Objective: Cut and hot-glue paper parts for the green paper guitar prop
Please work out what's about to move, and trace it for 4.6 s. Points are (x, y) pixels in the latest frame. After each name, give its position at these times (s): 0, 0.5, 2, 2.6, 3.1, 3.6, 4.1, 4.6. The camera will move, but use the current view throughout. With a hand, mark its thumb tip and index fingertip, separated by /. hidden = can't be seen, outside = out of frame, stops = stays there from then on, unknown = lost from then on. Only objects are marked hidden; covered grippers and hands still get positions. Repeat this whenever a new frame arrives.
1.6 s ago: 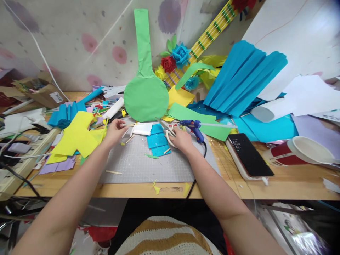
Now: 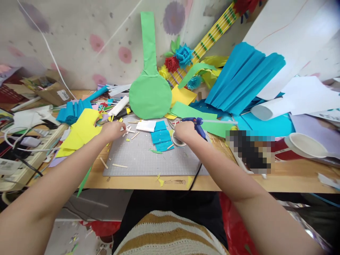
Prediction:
creased white paper piece: (147, 126) (147, 126) (161, 124) (167, 126) (156, 132) (155, 131) (158, 126) (159, 128)
short white paper stick: hidden hidden (133, 130) (134, 128) (146, 130) (145, 131) (145, 131) (141, 126)
left hand: (126, 131)/(124, 130) (124, 131)/(123, 131) (134, 128)/(131, 133) (135, 125)/(134, 128) (150, 131)/(149, 131) (150, 131)/(144, 130) (147, 130)/(142, 127) (141, 124)/(140, 122)
right hand: (176, 132)/(177, 130) (132, 131)/(133, 130) (167, 125)/(165, 123) (146, 124)/(144, 121) (153, 132)/(155, 129) (151, 133)/(154, 130) (156, 128)/(157, 124) (164, 129)/(163, 126)

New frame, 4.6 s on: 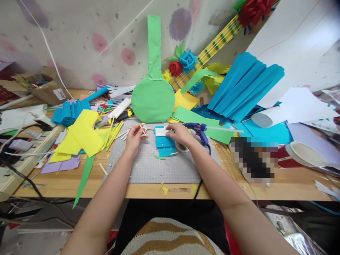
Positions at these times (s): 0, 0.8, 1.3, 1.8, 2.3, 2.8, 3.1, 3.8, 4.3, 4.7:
creased white paper piece: (160, 132) (165, 128) (166, 131) (168, 138) (166, 134) (170, 139) (171, 140) (162, 133) stops
short white paper stick: (143, 130) (156, 137) hidden hidden hidden hidden hidden hidden hidden hidden
left hand: (144, 128)/(143, 126) (158, 132)/(156, 133) (165, 132)/(161, 132) (154, 128)/(155, 129) (160, 133)/(157, 139) (155, 129)/(157, 130) (162, 136)/(162, 134) (167, 139)/(158, 129) (167, 139)/(157, 130) (162, 138)/(155, 127)
right hand: (167, 133)/(166, 130) (170, 132)/(171, 129) (168, 134)/(172, 130) (169, 135)/(171, 137) (167, 139)/(167, 136) (173, 131)/(174, 131) (174, 130)/(176, 130) (168, 136)/(169, 133) (167, 138)/(167, 138) (168, 137)/(168, 138)

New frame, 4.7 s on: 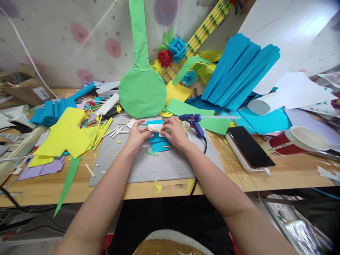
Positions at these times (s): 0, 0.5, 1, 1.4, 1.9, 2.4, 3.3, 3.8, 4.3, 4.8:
blue hot glue gun: (193, 120) (193, 120) (193, 120) (193, 120) (193, 120) (192, 121) (184, 128) (184, 127) (186, 125) (187, 125)
creased white paper piece: (156, 128) (156, 129) (157, 137) (159, 137) (160, 137) (162, 137) stops
short white paper stick: hidden hidden (151, 124) (143, 123) (149, 124) (156, 129) (160, 132) (161, 134) (162, 136) (163, 137)
left hand: (154, 133)/(146, 121) (151, 129)/(144, 121) (156, 127)/(154, 126) (148, 122)/(145, 123) (155, 130)/(148, 119) (159, 135)/(156, 124) (161, 138)/(160, 126) (162, 140)/(162, 128) (164, 143)/(163, 129) (163, 143)/(164, 129)
right hand: (161, 132)/(160, 132) (162, 129)/(162, 129) (159, 129)/(159, 131) (169, 133)/(172, 132) (190, 128)/(196, 127) (188, 125)/(187, 131) (182, 133)/(188, 140) (182, 132)/(190, 138) stops

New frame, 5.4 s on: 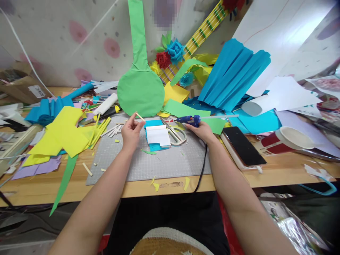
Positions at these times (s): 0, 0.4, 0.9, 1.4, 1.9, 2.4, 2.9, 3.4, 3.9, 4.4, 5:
creased white paper piece: (158, 135) (158, 135) (158, 135) (158, 135) (157, 135) (158, 134) (159, 129) (159, 132) (158, 131) (156, 129) (155, 130)
short white paper stick: (140, 117) (152, 124) (153, 126) (156, 125) (154, 125) (158, 122) (163, 122) (155, 130) hidden hidden hidden
left hand: (145, 121)/(138, 111) (154, 131)/(149, 116) (155, 133)/(152, 117) (156, 134)/(153, 118) (148, 128)/(147, 126) (156, 127)/(151, 120) (154, 126)/(151, 126) (157, 129)/(157, 129) (158, 130)/(158, 128) (157, 128)/(156, 129) (153, 127)/(152, 128)
right hand: (185, 124)/(189, 126) (190, 133)/(201, 135) (152, 129)/(153, 131) (158, 126)/(159, 129) (163, 124)/(164, 126) (162, 125)/(161, 126) (168, 120)/(167, 122) (156, 129)/(157, 132) (155, 129)/(157, 132) (156, 130)/(157, 132) (157, 129)/(160, 128)

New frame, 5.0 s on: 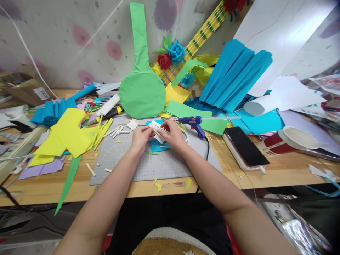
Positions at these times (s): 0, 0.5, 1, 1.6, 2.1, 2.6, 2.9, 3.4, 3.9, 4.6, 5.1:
left hand: (155, 127)/(154, 128) (156, 130)/(156, 129) (157, 130)/(156, 128) (156, 128)/(152, 127) (156, 129)/(153, 127) (156, 128)/(154, 127) (155, 128)/(155, 127) (157, 127)/(156, 126) (155, 126)/(154, 126) (156, 127)/(152, 127) (150, 128)/(147, 125)
right hand: (159, 130)/(161, 128) (158, 130)/(162, 130) (158, 130)/(162, 130) (158, 130)/(158, 130) (155, 131)/(156, 132) (155, 131)/(155, 131) (155, 130)/(156, 131) (157, 129)/(157, 129) (156, 132)/(158, 127) (156, 130)/(160, 127) (199, 134)/(208, 136)

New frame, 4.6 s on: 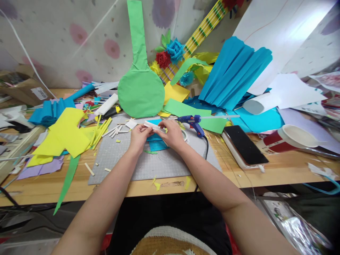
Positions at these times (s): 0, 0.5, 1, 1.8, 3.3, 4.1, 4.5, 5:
blue hot glue gun: (193, 122) (193, 122) (196, 114) (177, 124) (176, 125) (178, 122) (180, 119) (193, 113)
creased white paper piece: (152, 126) (152, 129) (154, 129) (155, 130) (156, 132) (158, 135) (158, 134) (155, 129)
left hand: (154, 127)/(151, 126) (148, 127)/(146, 124) (153, 128)/(152, 123) (152, 129)/(152, 126) (155, 130)/(155, 128) (156, 132)/(158, 130) (157, 133)/(158, 130) (154, 129)/(152, 126)
right hand: (155, 130)/(158, 127) (197, 133)/(207, 135) (190, 120)/(189, 120) (173, 129)/(175, 133) (172, 132)/(173, 131) (174, 128)/(173, 129) (175, 125)/(176, 126) (186, 115)/(187, 124)

